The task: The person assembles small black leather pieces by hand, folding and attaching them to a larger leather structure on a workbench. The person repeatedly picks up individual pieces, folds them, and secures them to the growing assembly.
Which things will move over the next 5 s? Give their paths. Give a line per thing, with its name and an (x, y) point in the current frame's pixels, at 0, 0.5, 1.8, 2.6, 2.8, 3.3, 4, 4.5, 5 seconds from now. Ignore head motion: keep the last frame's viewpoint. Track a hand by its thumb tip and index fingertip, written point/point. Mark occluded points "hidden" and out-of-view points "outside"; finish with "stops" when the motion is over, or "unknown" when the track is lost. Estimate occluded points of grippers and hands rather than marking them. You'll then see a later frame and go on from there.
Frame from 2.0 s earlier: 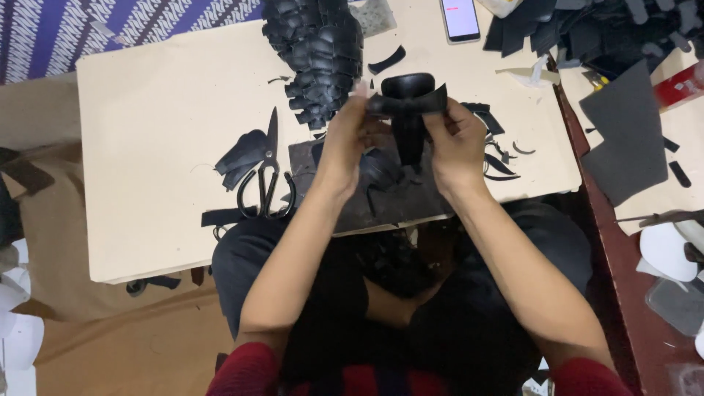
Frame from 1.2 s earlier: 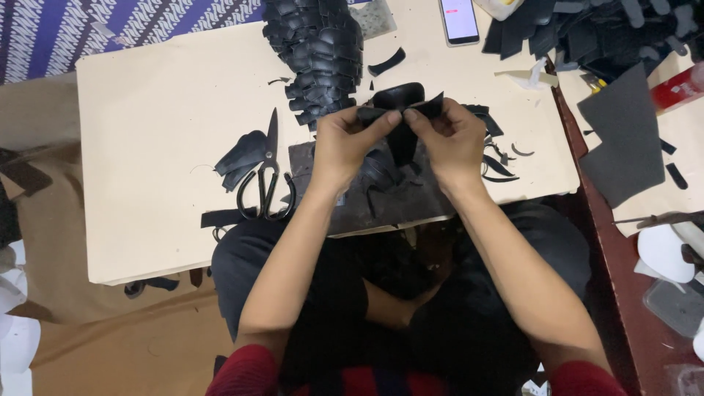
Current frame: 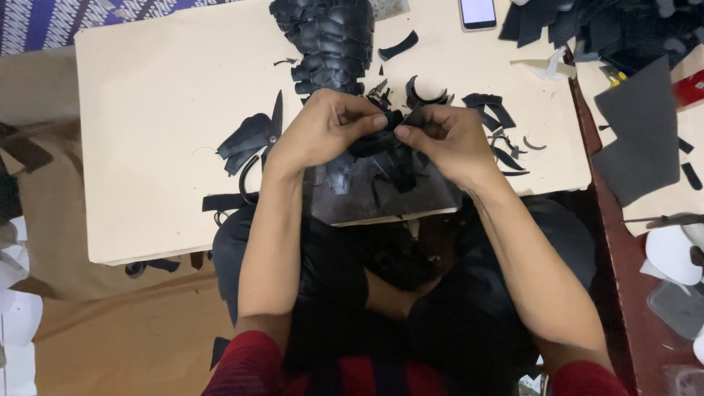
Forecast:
black leather sandal upper with cross strap: (394, 130) (399, 119) (405, 115) (410, 119) (407, 116) (412, 113) (404, 104) (405, 96) (403, 95)
left hand: (387, 124)/(394, 121) (400, 118)/(391, 95) (394, 97)/(386, 93) (402, 105)/(403, 100) (399, 101)/(397, 95) (390, 85)/(387, 110) (392, 106)/(392, 90) (381, 102)/(389, 76) (379, 99)/(388, 72)
right hand: (400, 129)/(408, 130) (406, 106)/(424, 107) (432, 102)/(439, 107) (421, 114)/(443, 99) (426, 109)/(423, 96) (431, 103)/(436, 97) (446, 142)/(456, 131) stops

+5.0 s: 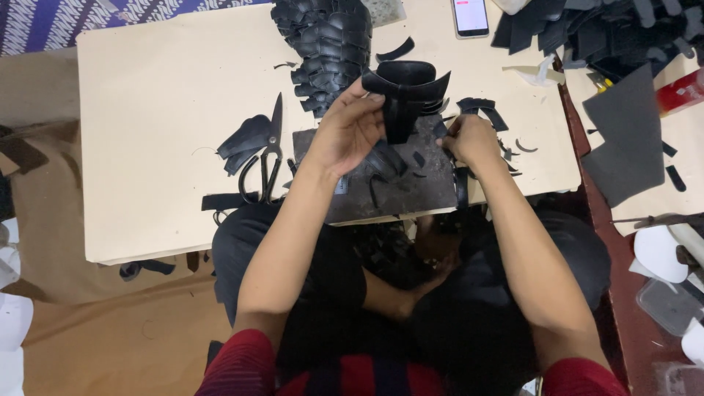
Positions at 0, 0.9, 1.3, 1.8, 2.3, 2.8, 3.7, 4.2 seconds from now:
black leather sandal upper with cross strap: (404, 96) (389, 78) (340, 62) (334, 64) (357, 59) (391, 77) (379, 69) (372, 64)
black leather strip: (388, 161) (388, 161) (388, 161) (388, 161) (398, 129) (417, 113) (423, 82) (440, 96)
left hand: (380, 100)/(389, 74) (369, 88)/(370, 80) (340, 74)/(328, 51) (332, 72)/(321, 55) (355, 78)/(353, 79) (384, 99)/(388, 98) (376, 86)/(369, 99) (376, 85)/(372, 75)
right hand: (445, 143)/(450, 136) (450, 93)/(448, 100) (429, 97)/(425, 98) (397, 144)/(400, 137) (404, 116)/(404, 104) (403, 115)/(416, 96) (384, 87)/(390, 89) (450, 73)/(409, 70)

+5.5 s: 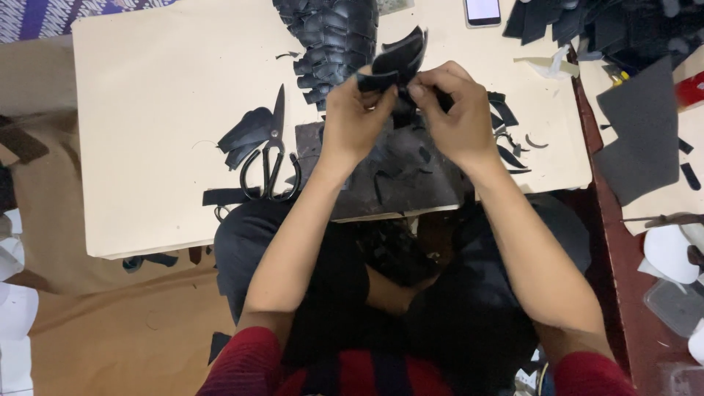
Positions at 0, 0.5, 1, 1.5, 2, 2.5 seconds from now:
black leather sandal upper with cross strap: (398, 75) (405, 82) (401, 81) (398, 86) (404, 86) (410, 85)
left hand: (395, 89)/(398, 71) (400, 96)/(406, 90) (404, 101)/(409, 97) (394, 95)/(397, 81) (410, 102)/(407, 92) (408, 99)/(401, 102)
right hand: (414, 86)/(409, 88) (420, 83)/(419, 89) (412, 95)/(419, 88) (403, 100)/(406, 94) (418, 100)/(418, 97) (415, 101)/(424, 96)

